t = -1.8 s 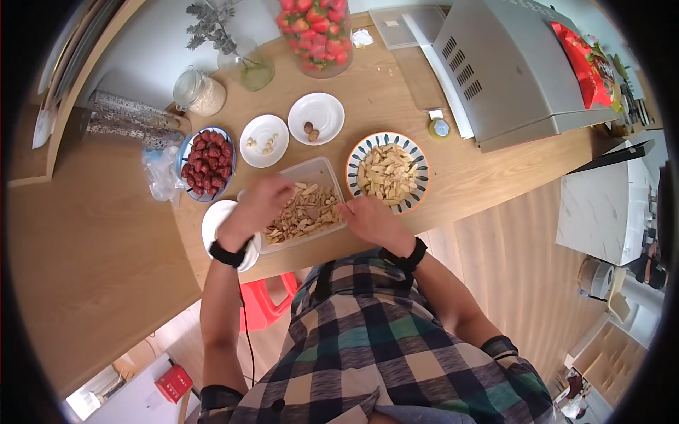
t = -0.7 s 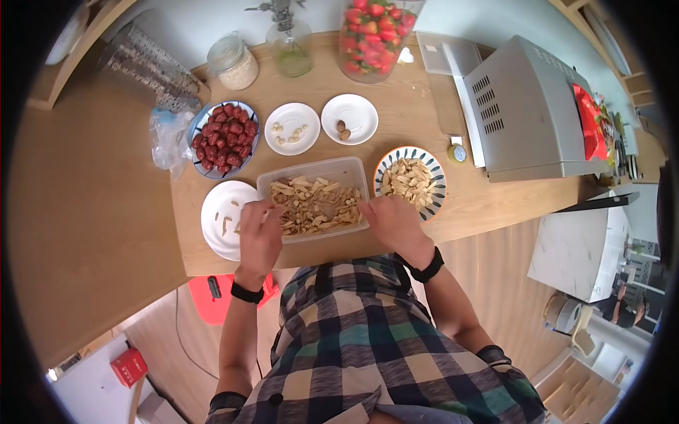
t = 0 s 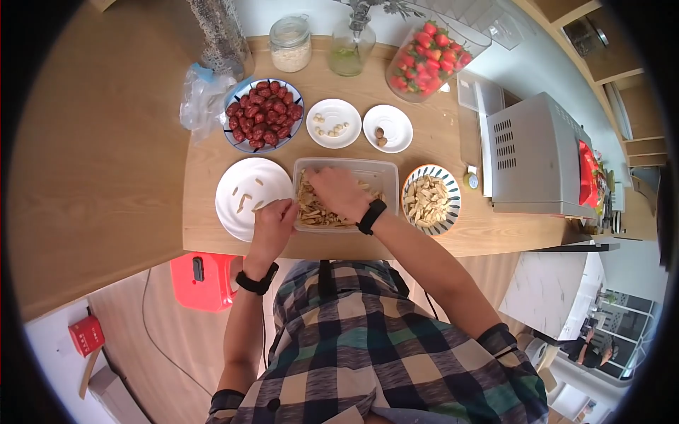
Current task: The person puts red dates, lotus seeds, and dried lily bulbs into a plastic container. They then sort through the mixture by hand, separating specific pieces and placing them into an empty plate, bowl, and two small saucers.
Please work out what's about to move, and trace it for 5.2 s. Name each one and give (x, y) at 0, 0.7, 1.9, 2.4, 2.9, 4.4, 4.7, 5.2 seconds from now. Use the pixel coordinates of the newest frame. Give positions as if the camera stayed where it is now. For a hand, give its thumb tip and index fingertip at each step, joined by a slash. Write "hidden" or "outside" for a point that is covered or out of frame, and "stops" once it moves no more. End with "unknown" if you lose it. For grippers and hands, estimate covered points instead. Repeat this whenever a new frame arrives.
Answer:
right hand: (320, 190)/(317, 181) (324, 182)/(335, 186) (332, 191)/(327, 179) (324, 185)/(323, 182) (317, 191)/(312, 182) (362, 192)/(356, 187) (362, 191)/(359, 188) (362, 194)/(363, 194)

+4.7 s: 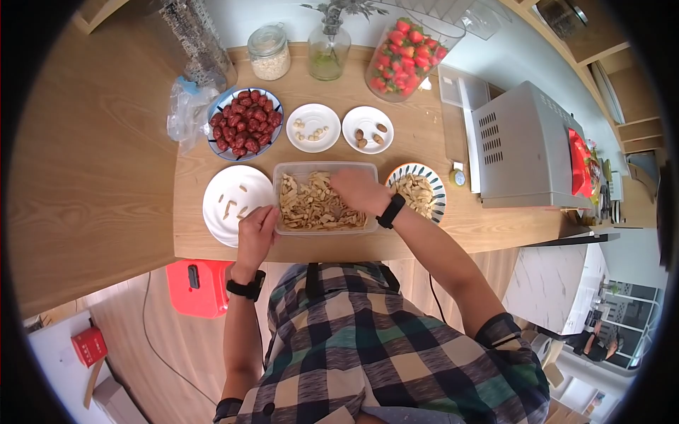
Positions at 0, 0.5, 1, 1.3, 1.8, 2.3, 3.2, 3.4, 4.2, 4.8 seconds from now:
long pale dried slice: hidden (340, 202) (333, 204) (334, 207) (335, 203) (336, 204) (337, 204) (345, 201) (431, 196) (437, 189)
left hand: (277, 211)/(279, 213) (274, 208)/(271, 200) (327, 196)/(328, 184) (326, 194)/(327, 187) (325, 197)/(325, 192) (322, 200)/(324, 196) (321, 205)/(322, 197) (323, 205)/(323, 195) (412, 197)/(413, 193) (434, 193)/(435, 190)
right hand: (343, 193)/(340, 190) (338, 195)/(339, 195) (332, 195)/(331, 197) (331, 194)/(331, 196) (334, 195)/(333, 191) (337, 193)/(335, 191) (340, 193)/(338, 191) (351, 189)/(347, 187) (435, 192)/(435, 192) (438, 192)/(439, 191)

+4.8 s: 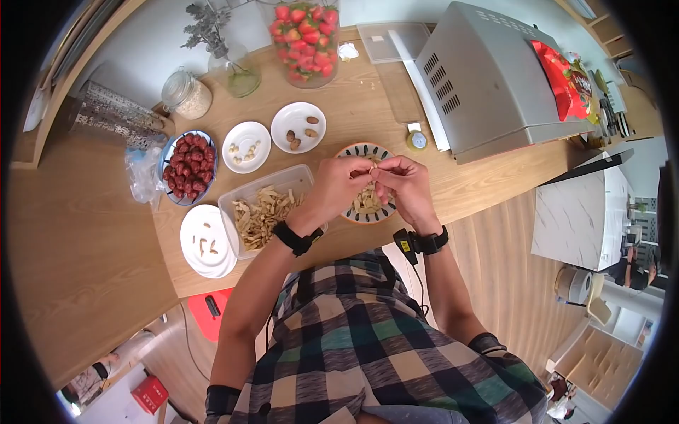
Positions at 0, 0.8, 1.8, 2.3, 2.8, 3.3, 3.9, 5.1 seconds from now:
pale dried slice: hidden hidden hidden hidden (243, 212) (267, 222) (270, 222) (360, 182)
left hand: (370, 175)/(373, 171) (357, 186)/(359, 177) (200, 239)/(196, 227) (249, 225)/(253, 218) (251, 216)/(251, 210) (250, 209)/(257, 207) (250, 205)/(253, 203) (229, 233)/(235, 226)
right hand: (375, 172)/(377, 170) (362, 181)/(357, 182) (323, 206)/(322, 195) (324, 210)/(320, 198) (321, 207)/(320, 195) (260, 213)/(255, 206) (257, 210)/(253, 213) (363, 184)/(358, 182)

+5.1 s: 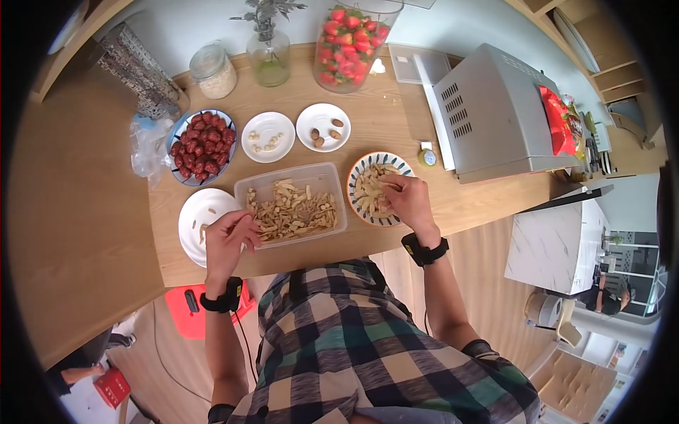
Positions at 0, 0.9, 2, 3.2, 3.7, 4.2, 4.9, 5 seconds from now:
small pale dried slice: hidden hidden hidden hidden hidden hidden (364, 170) (388, 171)
left hand: (248, 219)/(254, 213) (257, 225)/(259, 217) (262, 229)/(263, 223) (263, 224)/(263, 220) (270, 232)/(270, 228) (274, 222)/(273, 218) (365, 179)/(365, 167) (384, 183)/(387, 169)
right hand: (384, 189)/(379, 187) (318, 199)/(311, 190) (300, 199)/(299, 198) (354, 194)/(355, 191) (342, 209)/(343, 205) (343, 215)/(347, 212) (339, 206)/(346, 208) (340, 212)/(344, 214)

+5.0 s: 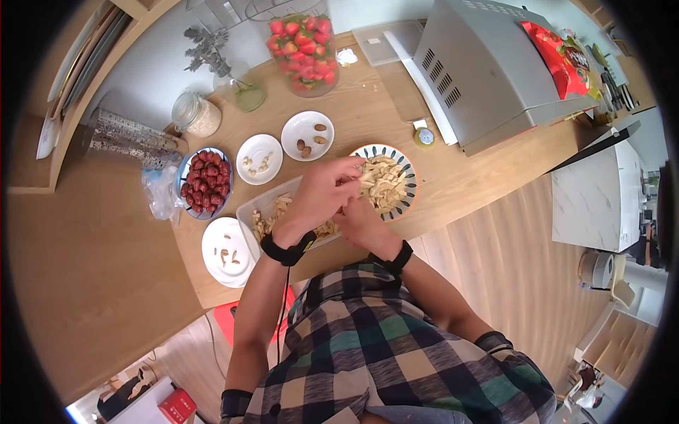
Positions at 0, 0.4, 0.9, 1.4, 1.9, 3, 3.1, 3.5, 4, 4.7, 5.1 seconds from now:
left hand: (360, 182)/(362, 166) (275, 226)/(278, 215) (278, 242)/(284, 236) (276, 235)/(276, 231) (272, 231)/(271, 229) (304, 205)/(308, 195) (306, 204)/(310, 195) (300, 204)/(303, 196) (312, 214)/(312, 208) (321, 216)/(316, 215) (312, 215)/(314, 206)

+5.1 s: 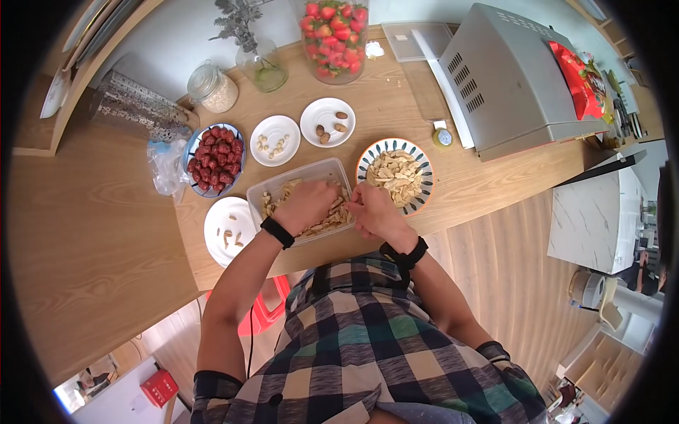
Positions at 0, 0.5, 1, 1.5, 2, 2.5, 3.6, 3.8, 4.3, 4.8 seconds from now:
left hand: (325, 203)/(328, 194) (326, 201)/(326, 197) (261, 152)/(260, 149) (284, 213)/(288, 203) (315, 199)/(319, 187) (324, 196)/(329, 187) (222, 238)/(223, 233) (210, 238)/(213, 233) (260, 231)/(262, 223) (261, 234)/(262, 227)
right hand: (347, 205)/(356, 207) (348, 205)/(357, 207) (347, 205)/(355, 207) (348, 205)/(356, 207) (349, 205)/(356, 207) (348, 205)/(356, 207) (346, 204)/(354, 208) (346, 204)/(354, 208) (337, 198)/(350, 197) (285, 201)/(296, 197)

